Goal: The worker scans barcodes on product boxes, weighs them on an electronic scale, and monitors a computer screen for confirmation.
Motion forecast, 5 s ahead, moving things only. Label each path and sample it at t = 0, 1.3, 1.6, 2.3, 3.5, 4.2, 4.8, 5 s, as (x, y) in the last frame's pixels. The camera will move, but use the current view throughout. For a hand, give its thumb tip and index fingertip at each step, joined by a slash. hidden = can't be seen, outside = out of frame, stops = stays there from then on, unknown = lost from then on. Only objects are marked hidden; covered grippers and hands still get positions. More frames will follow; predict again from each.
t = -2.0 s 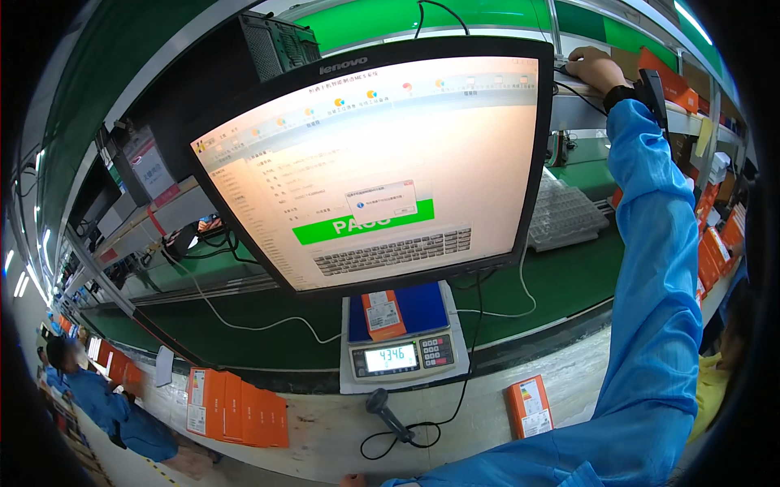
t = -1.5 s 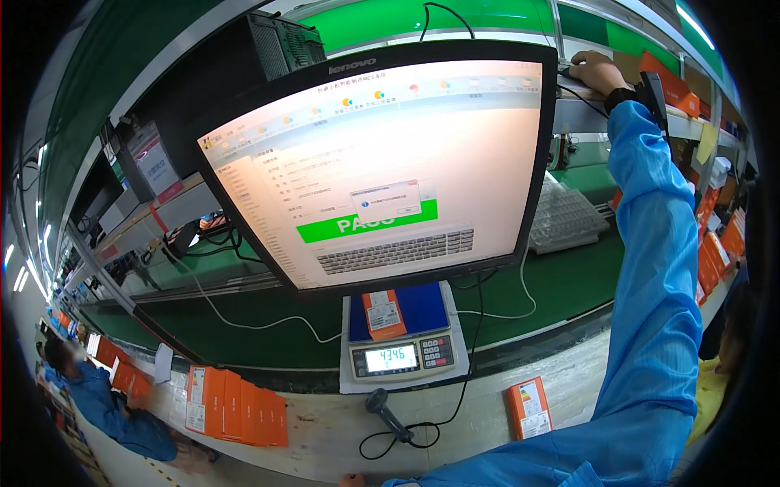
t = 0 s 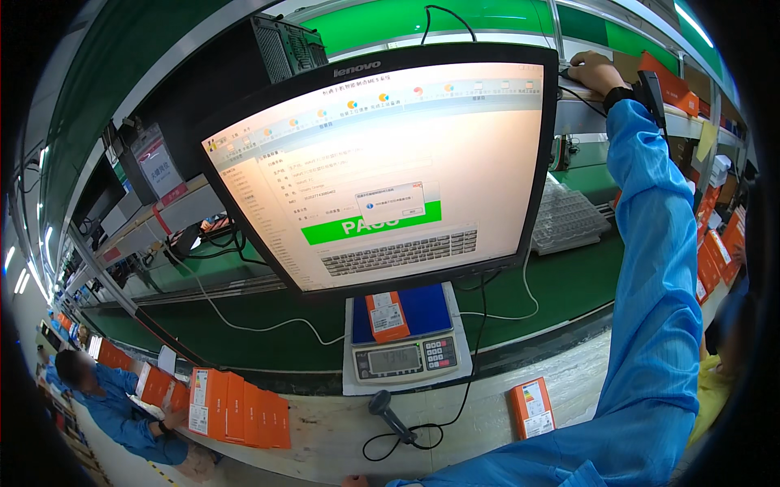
black handheld barcode scanner: (388, 412) (388, 412) (388, 412) (393, 404) (383, 336) (383, 334) (379, 333) (377, 384)
left hand: (360, 476)/(358, 477) (367, 475)/(366, 477) (366, 474)/(368, 481) (322, 472)/(321, 478) (332, 461)/(329, 463) stops

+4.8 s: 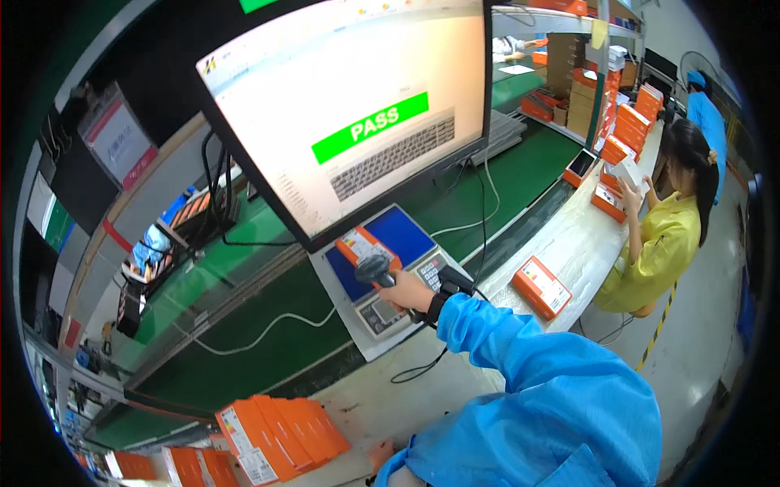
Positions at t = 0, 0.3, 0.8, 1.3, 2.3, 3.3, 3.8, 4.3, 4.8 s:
black handheld barcode scanner: (379, 274) (400, 328) (420, 353) (423, 358) (423, 358) (417, 356) (381, 288) stops
orange product box: (366, 252) (366, 252) (366, 252) (363, 251) (542, 278) stops
orange product box: (249, 444) (249, 444) (249, 444) (242, 435) (353, 269) (359, 262) stops
left hand: (390, 441)/(392, 446) (394, 441)/(396, 446) (288, 454)/(261, 453) (266, 451)/(222, 444) (362, 268)/(330, 270) (341, 402)/(319, 395) (293, 436)/(254, 435) unknown
right hand: (381, 294)/(387, 285) (409, 345)/(407, 332) (421, 351)/(422, 333) (363, 282)/(373, 244) (550, 309)/(559, 274) (427, 372)/(424, 356) (386, 310)/(388, 296) (382, 311)/(388, 298) (380, 310)/(385, 292)

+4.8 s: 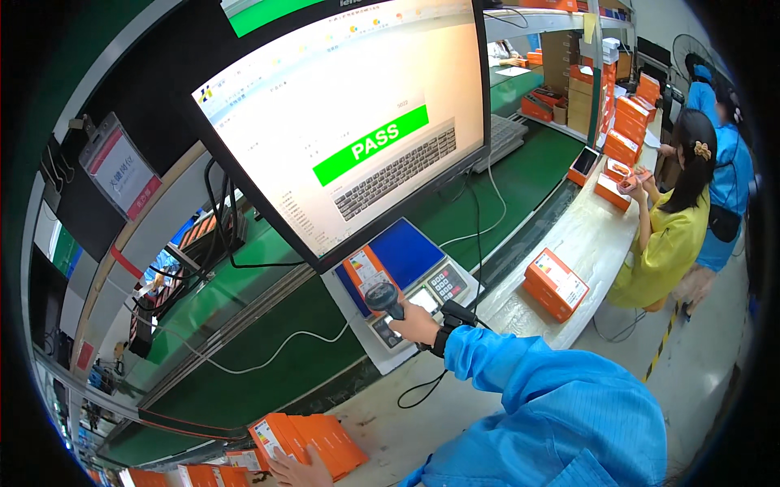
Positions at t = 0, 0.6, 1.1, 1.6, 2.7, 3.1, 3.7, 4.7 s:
black handheld barcode scanner: (388, 302) (389, 296) (390, 301) (390, 302) (434, 364) (434, 364) (434, 364) (418, 390)
orange product box: (367, 275) (367, 275) (367, 275) (367, 275) (367, 275) (374, 282) (563, 261) (558, 270)
orange product box: (274, 443) (274, 443) (274, 443) (274, 443) (274, 443) (292, 391) (372, 266) (377, 272)
left hand: (310, 445)/(274, 446) (312, 452)/(275, 449) (313, 452)/(276, 450) (312, 452)/(276, 450) (299, 458)/(255, 453) (312, 409)/(272, 400) (386, 266)/(349, 268) (303, 452)/(273, 449)
right hand: (392, 324)/(397, 305) (396, 316)/(398, 308) (399, 320)/(402, 312) (400, 321)/(402, 315) (386, 324)/(398, 290) (383, 311)/(382, 275) (573, 302)/(571, 264) (440, 395)/(426, 380)

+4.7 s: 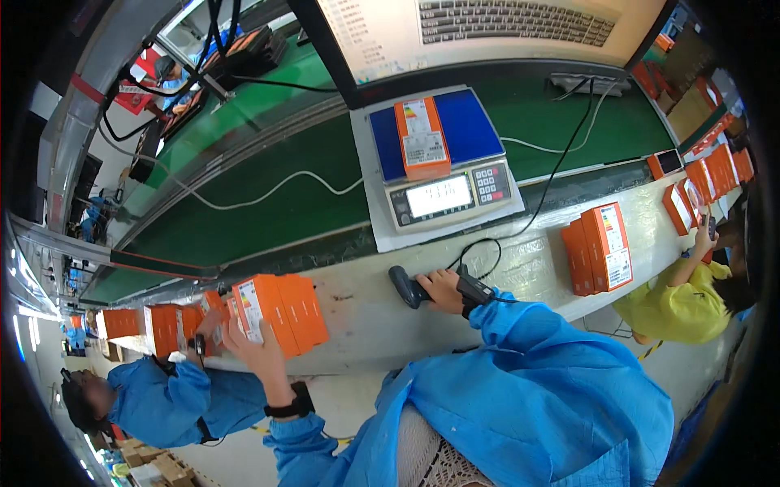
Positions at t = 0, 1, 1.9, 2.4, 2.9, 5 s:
black handheld barcode scanner: (409, 289) (442, 166) (459, 167) (474, 173) (455, 179) (420, 275)
orange product box: hidden hidden (227, 323) (234, 298) (229, 280) (229, 280)
left hand: (263, 323)/(232, 313) (284, 314)/(247, 304) (255, 323)/(237, 325) (247, 288)/(227, 301) (222, 289)/(212, 294) (277, 321)/(234, 295)
right hand: (428, 300)/(422, 277) (443, 189)/(448, 187) (464, 176)/(469, 180) (474, 187)/(480, 196) (439, 200)/(447, 201) (419, 278)/(435, 250)

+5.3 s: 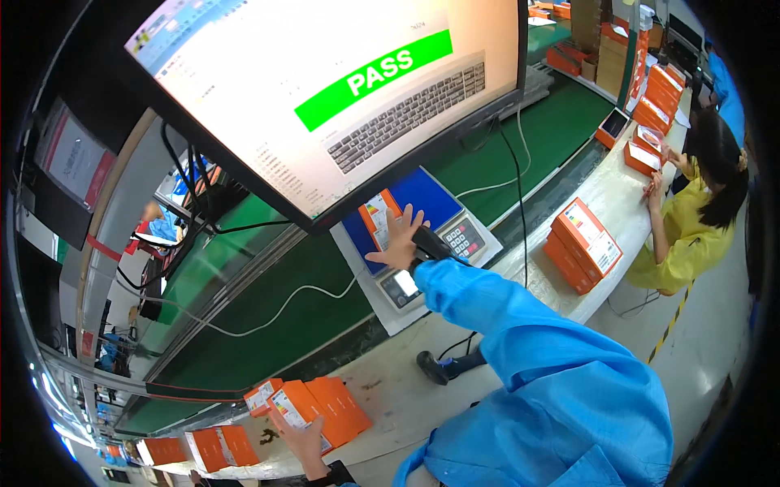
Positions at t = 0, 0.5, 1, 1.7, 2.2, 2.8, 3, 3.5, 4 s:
black handheld barcode scanner: (444, 369) (444, 369) (444, 369) (437, 363) (435, 341) (418, 263) (420, 260) (415, 287) (432, 331)
orange product box: (383, 219) (475, 266) (588, 230) (595, 226) stops
orange product box: (295, 412) (336, 334) (380, 232) stops
left hand: (319, 421)/(271, 406) (338, 339)/(300, 329) (396, 225)/(349, 223) (321, 371)/(288, 363) (337, 424)/(301, 427) (345, 415)/(307, 415) stops
right hand: (376, 253)/(393, 208) (509, 318)/(503, 262) (602, 267)/(602, 228) (447, 373)/(437, 345) (444, 361)/(443, 336) (418, 280)/(423, 279) (418, 277)/(424, 279) (421, 305)/(431, 304) (427, 341)/(438, 317)

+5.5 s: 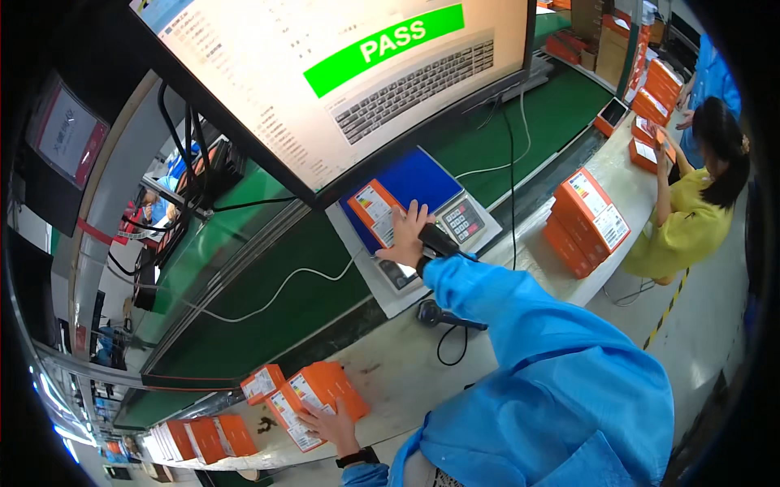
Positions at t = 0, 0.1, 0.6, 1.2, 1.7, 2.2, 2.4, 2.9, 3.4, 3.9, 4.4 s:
black handheld barcode scanner: (439, 315) (439, 315) (439, 315) (439, 315) (439, 315) (439, 315) (439, 315) (439, 315) (438, 320) (468, 331) (485, 317)
orange product box: (573, 240) (573, 240) hidden hidden hidden (614, 191) stops
orange product box: (583, 228) (583, 228) hidden hidden hidden (622, 176) stops
orange product box: (595, 211) (595, 211) (595, 211) hidden hidden (629, 161) stops
orange product box: (379, 213) (376, 212) (559, 226) (610, 183) (641, 140) stops
orange product box: (312, 391) (312, 391) (312, 391) (312, 391) (312, 391) (312, 391) (312, 391) (312, 391) (320, 391) (363, 233) (385, 208)
orange product box: (564, 250) (564, 250) hidden hidden hidden (607, 204) (610, 204) stops
left hand: (339, 402)/(301, 404) (338, 402)/(301, 404) (442, 340)/(422, 319) (557, 213)/(572, 214) (595, 176)/(604, 186) (599, 199)/(578, 195) (529, 247)/(505, 235) (340, 397)/(307, 410) (349, 400)/(307, 399) (389, 247)/(345, 238) (400, 218)/(363, 216)
right hand: (384, 252)/(400, 205) (379, 251)/(392, 209) (566, 280)/(578, 223) (611, 239)/(613, 194) (649, 180)/(646, 147) (652, 173)/(653, 142) (644, 154)/(645, 136) (481, 288)/(473, 265) (450, 335)/(449, 316) (479, 345)/(479, 329) (504, 338)/(500, 323)

